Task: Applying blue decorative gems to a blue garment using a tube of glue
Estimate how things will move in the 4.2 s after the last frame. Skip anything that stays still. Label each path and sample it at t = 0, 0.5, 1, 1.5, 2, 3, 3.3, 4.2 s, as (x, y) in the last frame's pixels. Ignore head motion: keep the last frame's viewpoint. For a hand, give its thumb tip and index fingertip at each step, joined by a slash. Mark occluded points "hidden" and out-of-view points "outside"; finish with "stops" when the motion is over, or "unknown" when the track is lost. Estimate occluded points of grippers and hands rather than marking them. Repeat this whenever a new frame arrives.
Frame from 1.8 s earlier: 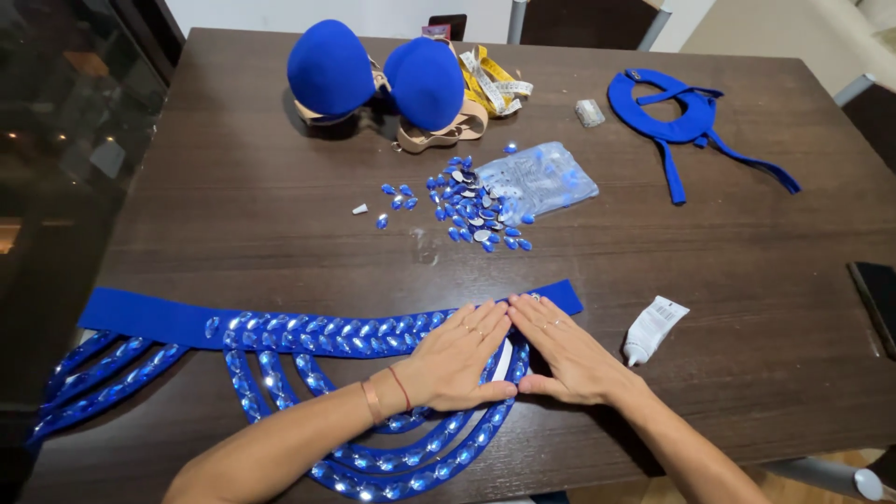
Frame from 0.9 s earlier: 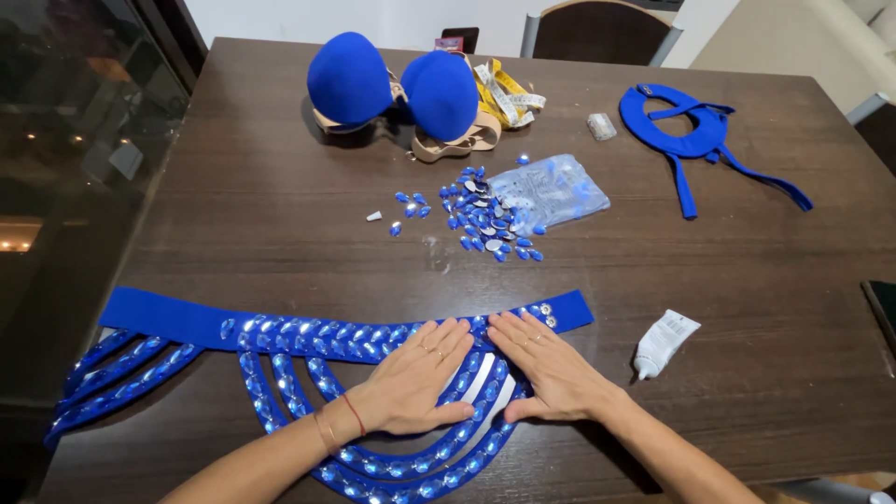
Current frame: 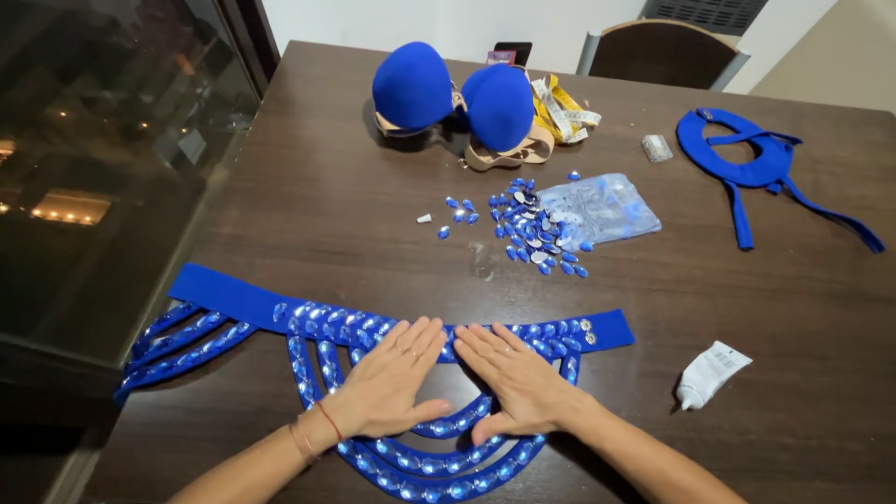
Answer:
blue jeweled belt garment with loops: (279, 314) (300, 313) (327, 313) (351, 309) (378, 310) (400, 311) stops
left hand: (449, 406)/(445, 335) (462, 398)/(454, 326) (474, 401)/(464, 330) (468, 385)/(452, 317) (459, 368)/(435, 306) (494, 370)/(475, 307) (505, 377)/(490, 315) (525, 383)/(513, 320)
right hand: (475, 444)/(457, 343) (481, 437)/(462, 336) (497, 436)/(479, 341) (485, 433)/(474, 335) (480, 424)/(473, 326) (509, 411)/(514, 320) (521, 407)/(539, 319) (588, 319)/(646, 302)

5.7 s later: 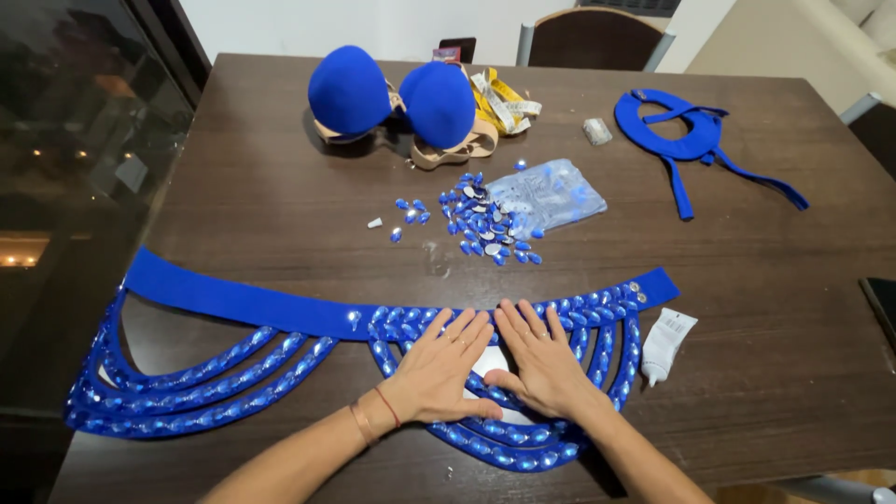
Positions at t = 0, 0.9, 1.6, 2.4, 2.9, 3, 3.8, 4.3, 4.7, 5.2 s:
blue jeweled belt garment with loops: (353, 321) (353, 321) (353, 321) (351, 321) (356, 319) (359, 318) (477, 320) (488, 322) (504, 323) (468, 322)
white glue tube: (665, 343) (665, 343) (665, 343) (663, 337) (661, 339) (663, 348) (613, 323) (577, 357) (600, 345) (631, 264)
left hand: (501, 415)/(490, 326) (486, 407)/(463, 319) (465, 390)/(433, 306) (432, 441)/(440, 320) (430, 442)/(443, 320) (436, 442)/(446, 318) (463, 398)/(448, 303) (458, 404)/(442, 320) (478, 413)/(459, 324) (489, 253)/(490, 252)
right hand: (486, 378)/(497, 311) (499, 372)/(518, 305) (544, 327)/(578, 282) (639, 334)/(695, 313) (649, 356)/(720, 323) (664, 356)/(717, 330) (598, 318)/(586, 328) (554, 362)/(548, 359) (580, 349)/(571, 344) (608, 253)/(605, 271)

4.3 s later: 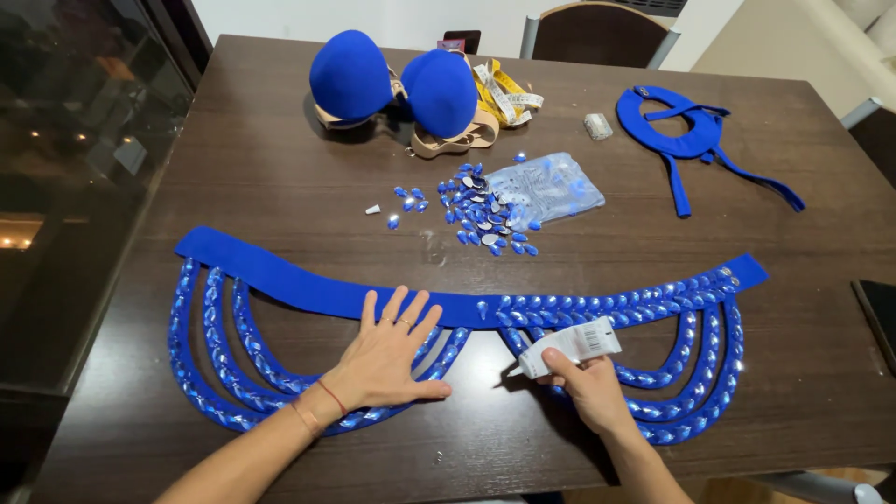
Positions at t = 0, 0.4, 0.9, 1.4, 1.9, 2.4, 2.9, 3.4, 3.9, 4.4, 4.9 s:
blue jeweled belt garment with loops: (483, 311) (499, 311) (461, 309) stops
white glue tube: (570, 347) (593, 336) (626, 256) (630, 271) (596, 287) (586, 275) (539, 284) (534, 302) (564, 303) (579, 332) (581, 310)
blue teardrop gem: hidden hidden hidden hidden (417, 322) (452, 310) (487, 298) (486, 308) stops
left hand: (450, 391)/(438, 307) (471, 399)/(454, 313) (486, 244)/(487, 243) (484, 251)/(490, 247) (410, 325)/(418, 309) (425, 305)/(441, 290) (487, 318)/(488, 303) (497, 341)/(496, 322) (481, 324)/(481, 307) (483, 327)/(489, 309) (482, 320)/(483, 301)
right hand: (547, 352)/(542, 349) (573, 341)/(565, 336) (604, 245)/(600, 263) (609, 264)/(602, 273) (577, 277)/(577, 300) (566, 270)/(557, 263) (527, 277)/(507, 279) (515, 297)/(498, 304) (539, 306)/(542, 280) (535, 320)/(541, 306) (585, 285)/(571, 285)

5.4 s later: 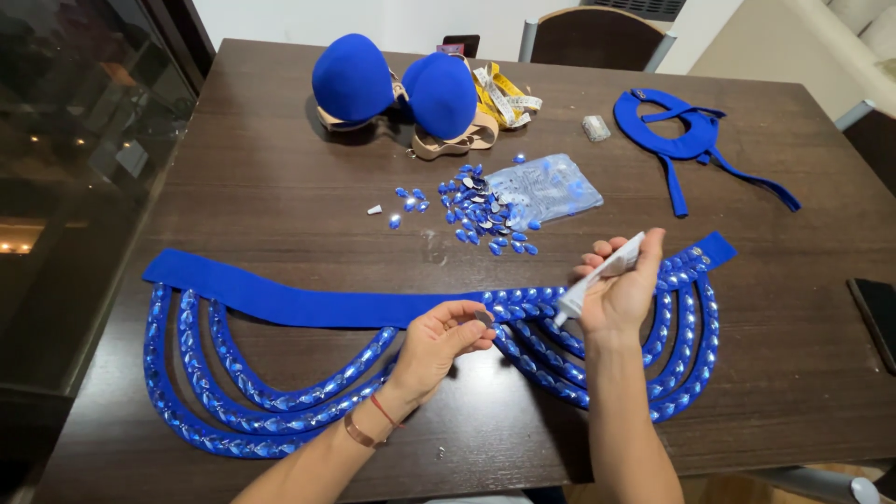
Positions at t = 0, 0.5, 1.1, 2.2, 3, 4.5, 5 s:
white glue tube: (601, 277) (579, 295) (548, 310) (543, 316) (541, 320) (562, 310) (628, 234)
blue teardrop gem: (484, 318) (495, 326) (500, 330) (498, 327) (496, 326) (493, 326) (453, 295)
left hand: (481, 323)/(482, 307) (494, 333)/(494, 316) (501, 340)/(498, 322) (498, 337)/(495, 320) (495, 335)/(495, 321) (496, 336)/(494, 320) (459, 304)/(454, 287)
right hand: (663, 231)/(614, 241) (645, 237)/(616, 265) (632, 249)/(590, 291) (632, 249)/(584, 301) (629, 253)/(582, 310) (642, 232)/(600, 275) (715, 205)/(669, 218)

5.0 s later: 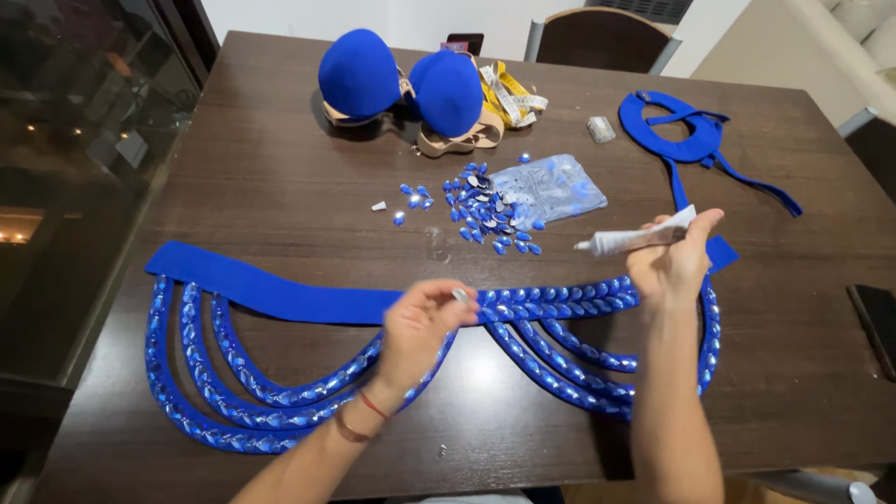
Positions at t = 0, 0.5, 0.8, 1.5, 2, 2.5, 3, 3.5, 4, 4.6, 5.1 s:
white glue tube: (640, 237) (628, 239) (618, 236) stops
blue teardrop gem: (459, 294) hidden hidden hidden hidden hidden hidden hidden hidden (452, 311) (451, 314)
left hand: (465, 303)/(461, 286) (449, 309)/(447, 306) (446, 309)/(440, 314) (442, 321)/(444, 330) (438, 319)/(444, 327) (440, 317)/(443, 328) (437, 317)/(443, 330) (441, 316)/(443, 328) (435, 318)/(435, 327) (436, 307)/(445, 308) (443, 318)/(447, 312)
right hand: (722, 210)/(676, 222) (669, 219)/(687, 230) (680, 211)/(703, 219) (650, 239)/(677, 229) (643, 246)/(670, 233) (642, 248)/(669, 236) stops

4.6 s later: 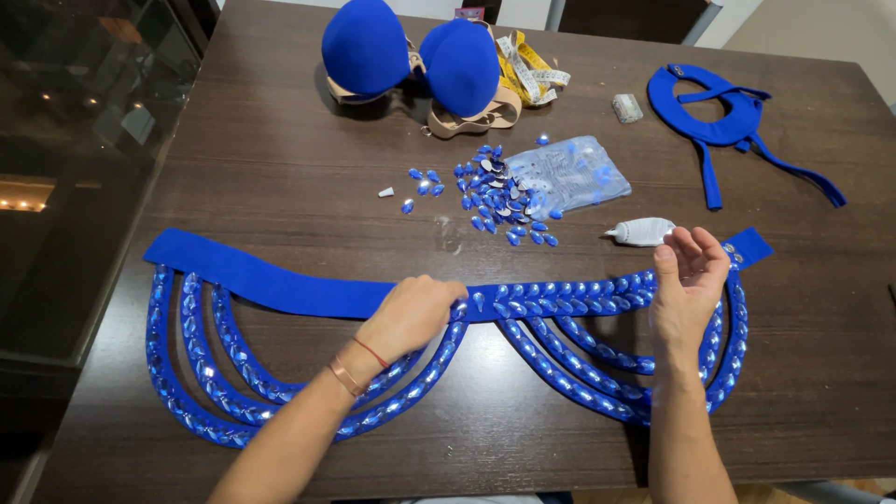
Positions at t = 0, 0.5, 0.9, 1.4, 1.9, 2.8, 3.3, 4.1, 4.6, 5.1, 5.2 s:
right hand: (661, 247)/(700, 231) (664, 248)/(701, 232) (662, 250)/(695, 234) (644, 253)/(678, 234) (646, 253)/(680, 234) (646, 253)/(681, 235) (647, 253)/(680, 233) (644, 253)/(679, 234) (643, 253)/(678, 234) (641, 254)/(675, 234) (635, 254)/(668, 234)

